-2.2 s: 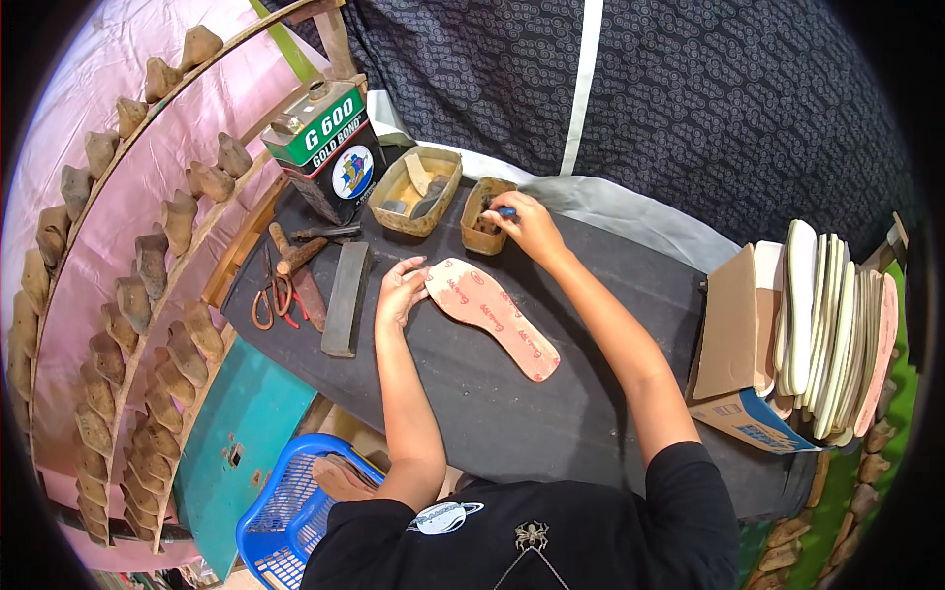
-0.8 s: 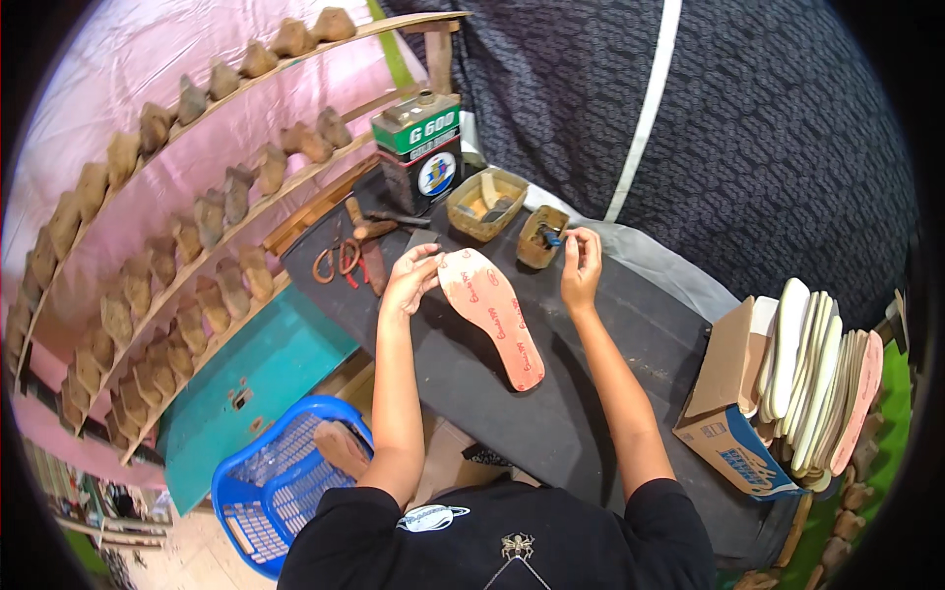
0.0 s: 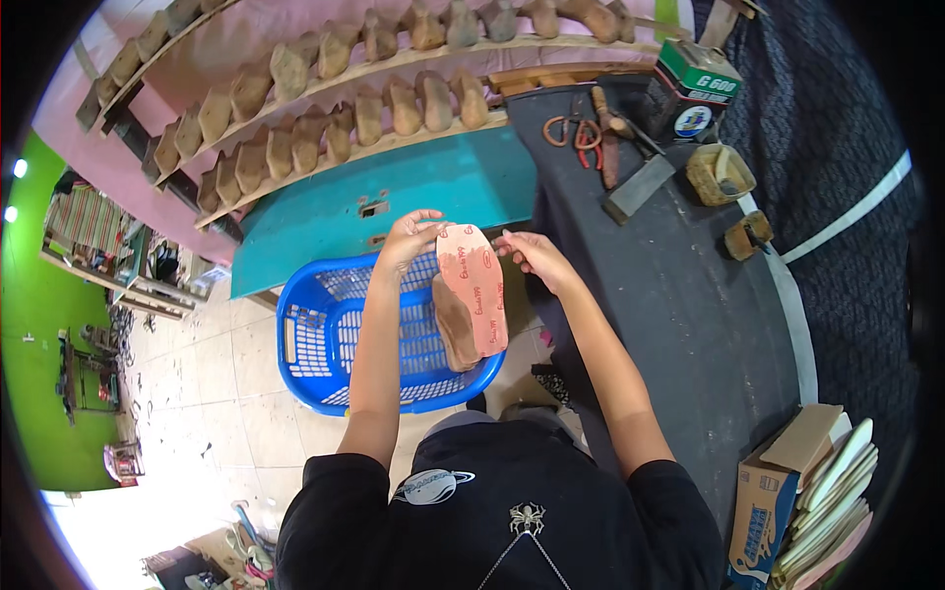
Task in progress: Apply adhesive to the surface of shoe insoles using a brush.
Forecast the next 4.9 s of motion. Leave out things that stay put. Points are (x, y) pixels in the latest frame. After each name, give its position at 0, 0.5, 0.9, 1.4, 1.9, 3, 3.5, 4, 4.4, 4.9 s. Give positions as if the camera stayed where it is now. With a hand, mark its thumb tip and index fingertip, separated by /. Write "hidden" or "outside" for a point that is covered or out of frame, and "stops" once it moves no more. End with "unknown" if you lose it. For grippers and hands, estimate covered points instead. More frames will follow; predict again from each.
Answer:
pink printed insole: (475, 286) (456, 319) (459, 321) (458, 324) (460, 320) hidden hidden hidden hidden hidden
pink printed insole: hidden hidden hidden hidden hidden hidden hidden hidden (848, 519) (815, 365)
left hand: (442, 224)/(441, 215) (432, 273)/(429, 267) (437, 275)/(435, 271) (435, 282)/(435, 277) (452, 273)/(447, 259) (801, 427)/(820, 427) (807, 519)/(819, 524) (803, 528)/(816, 530) (866, 454)/(848, 495) (812, 273)/(824, 309)
right hand: (506, 233)/(498, 246) (494, 307)/(493, 310) (486, 356)/(490, 344) (479, 371)/(483, 350) (491, 355)/(498, 334) (783, 488)/(805, 485) unknown

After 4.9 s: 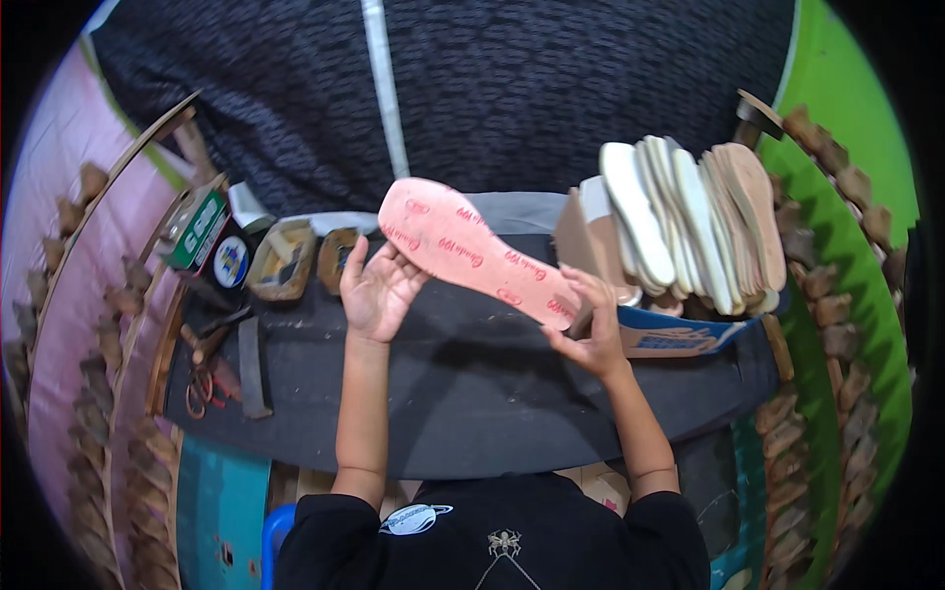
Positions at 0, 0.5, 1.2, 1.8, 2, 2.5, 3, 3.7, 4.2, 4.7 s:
blue-handled glue brush: (344, 259) (344, 259) (344, 259) (343, 265) (345, 255) (353, 249) (368, 245) (365, 347) (370, 356) (367, 381)
pink printed insole: (475, 255) (374, 354) (383, 357) (391, 364) (391, 364) (391, 364) (389, 365) (389, 370) (388, 371) (391, 389)
left hand: (358, 238)/(411, 225) (291, 330)/(319, 340) (300, 328)/(322, 340) (308, 336)/(318, 341) (308, 330)/(314, 342) (309, 342)/(320, 339) (302, 340)/(322, 338) (331, 381)/(328, 339) (326, 363)/(332, 348) (331, 393)/(330, 376)
right hand: (546, 330)/(574, 282) (439, 384)/(431, 341) (370, 288)/(366, 257) (350, 274)/(342, 261) (351, 261)/(345, 250) (367, 250)/(365, 242) (406, 229)/(396, 229) (400, 342)/(397, 336) (398, 366)/(399, 356) (397, 388)/(395, 362)

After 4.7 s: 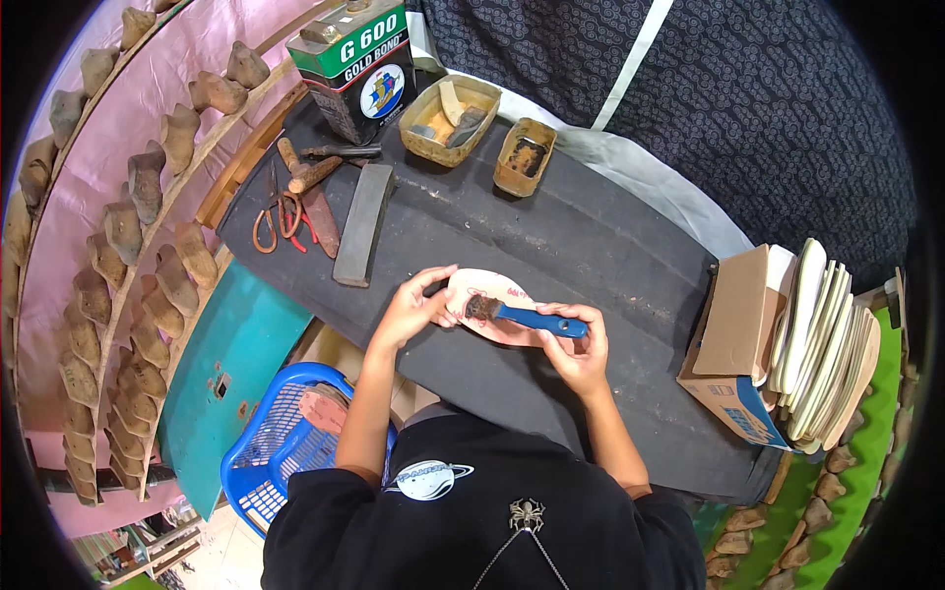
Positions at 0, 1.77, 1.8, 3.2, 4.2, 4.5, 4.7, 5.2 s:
blue-handled glue brush: (523, 317) (506, 352) (500, 353) (564, 331) (513, 304) (573, 309) (567, 234) (544, 157)
pink printed insole: (508, 313) (522, 330) stops
left hand: (451, 293)/(454, 270) (447, 344)/(454, 299) (447, 343)/(454, 299) (450, 347)/(456, 301) (450, 348)/(455, 301) (450, 347)/(454, 302) (449, 342)/(454, 296) (451, 338)/(452, 289)
right hand: (543, 336)/(561, 313) (519, 356)/(540, 349) (508, 357)/(528, 349) (578, 318)/(594, 315) (530, 297)/(545, 291) (583, 287)/(594, 282) (594, 216)/(608, 214) (541, 152)/(557, 146)

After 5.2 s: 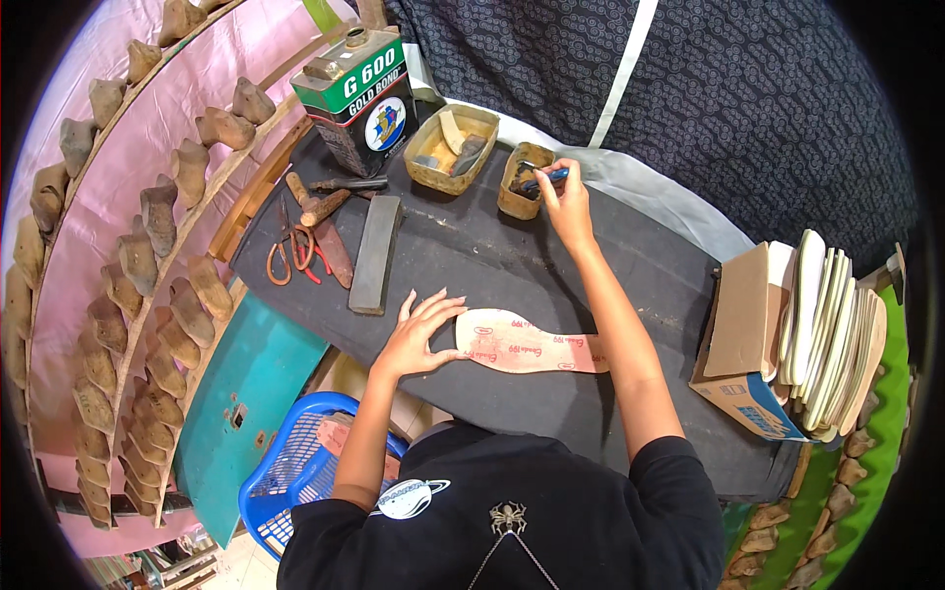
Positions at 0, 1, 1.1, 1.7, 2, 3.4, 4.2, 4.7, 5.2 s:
blue-handled glue brush: (543, 178) (585, 331) (596, 336) (615, 337) (571, 337) (653, 368) (558, 347) (611, 340) (650, 335)
right hand: (540, 174)/(555, 168) (606, 318)/(617, 318) (622, 320)/(633, 320) (639, 326)/(643, 326) (580, 332)/(603, 323) (654, 363)/(676, 359) (563, 344)/(586, 333) (622, 332)/(640, 325) (657, 328)/(673, 320)

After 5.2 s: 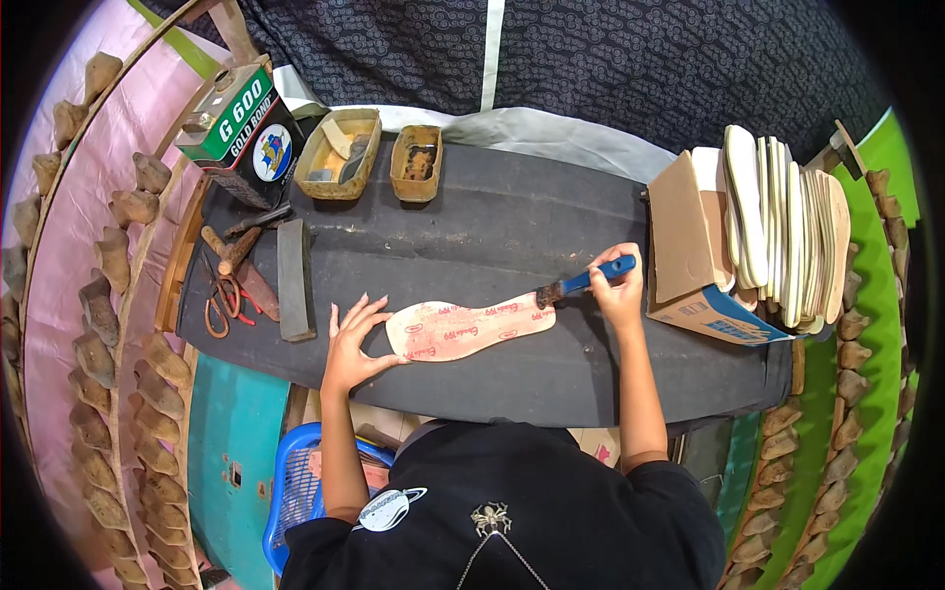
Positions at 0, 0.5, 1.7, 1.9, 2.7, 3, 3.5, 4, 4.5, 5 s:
blue-handled glue brush: (582, 280) (559, 277) (487, 190) (448, 160) (432, 158) stops
pink printed insole: (470, 329) (468, 328) (466, 327) (465, 326) (444, 320) (442, 322) (440, 349) (343, 469) (333, 506) (343, 500)
left hand: (407, 365)/(391, 319) (405, 364)/(389, 319) (405, 363)/(388, 317) (405, 361)/(388, 316) (389, 346)/(367, 298) (385, 349)/(360, 297) (399, 386)/(355, 336) (313, 525)/(280, 496) (330, 555)/(322, 535) (332, 518)/(338, 508)
right hand: (590, 270)/(604, 257) (567, 263)/(581, 250) (501, 187)/(529, 176) (456, 160)/(480, 146) (468, 199)/(497, 158) (492, 342)/(487, 269) (492, 355)/(463, 308) (406, 461)/(352, 424) (360, 516)/(337, 483) (364, 514)/(351, 488)

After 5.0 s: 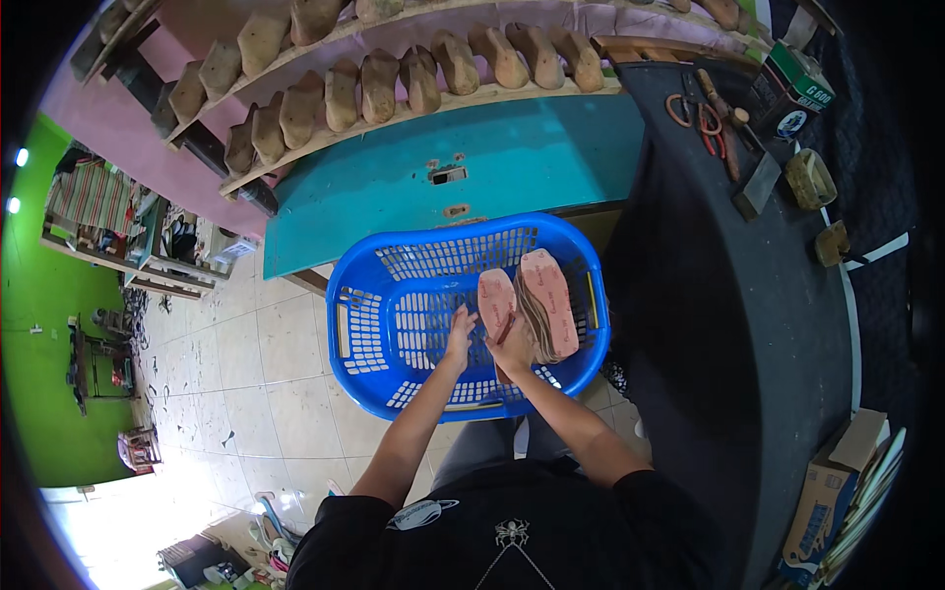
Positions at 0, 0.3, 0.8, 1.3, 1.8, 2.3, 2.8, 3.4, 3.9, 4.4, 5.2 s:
plain tan insole: hidden hidden hidden hidden hidden hidden hidden hidden hidden (872, 390) (795, 306)
left hand: (463, 307)/(463, 308) (461, 315)/(460, 318) (461, 319)/(465, 320) (493, 323)/(490, 317) (724, 363)/(726, 340) (830, 485)/(842, 462) unknown
right hand: (488, 339)/(515, 312) (485, 340)/(507, 317) (484, 335)/(510, 316) (529, 360)/(552, 339) (723, 404)/(758, 394) (818, 518)/(829, 529) unknown

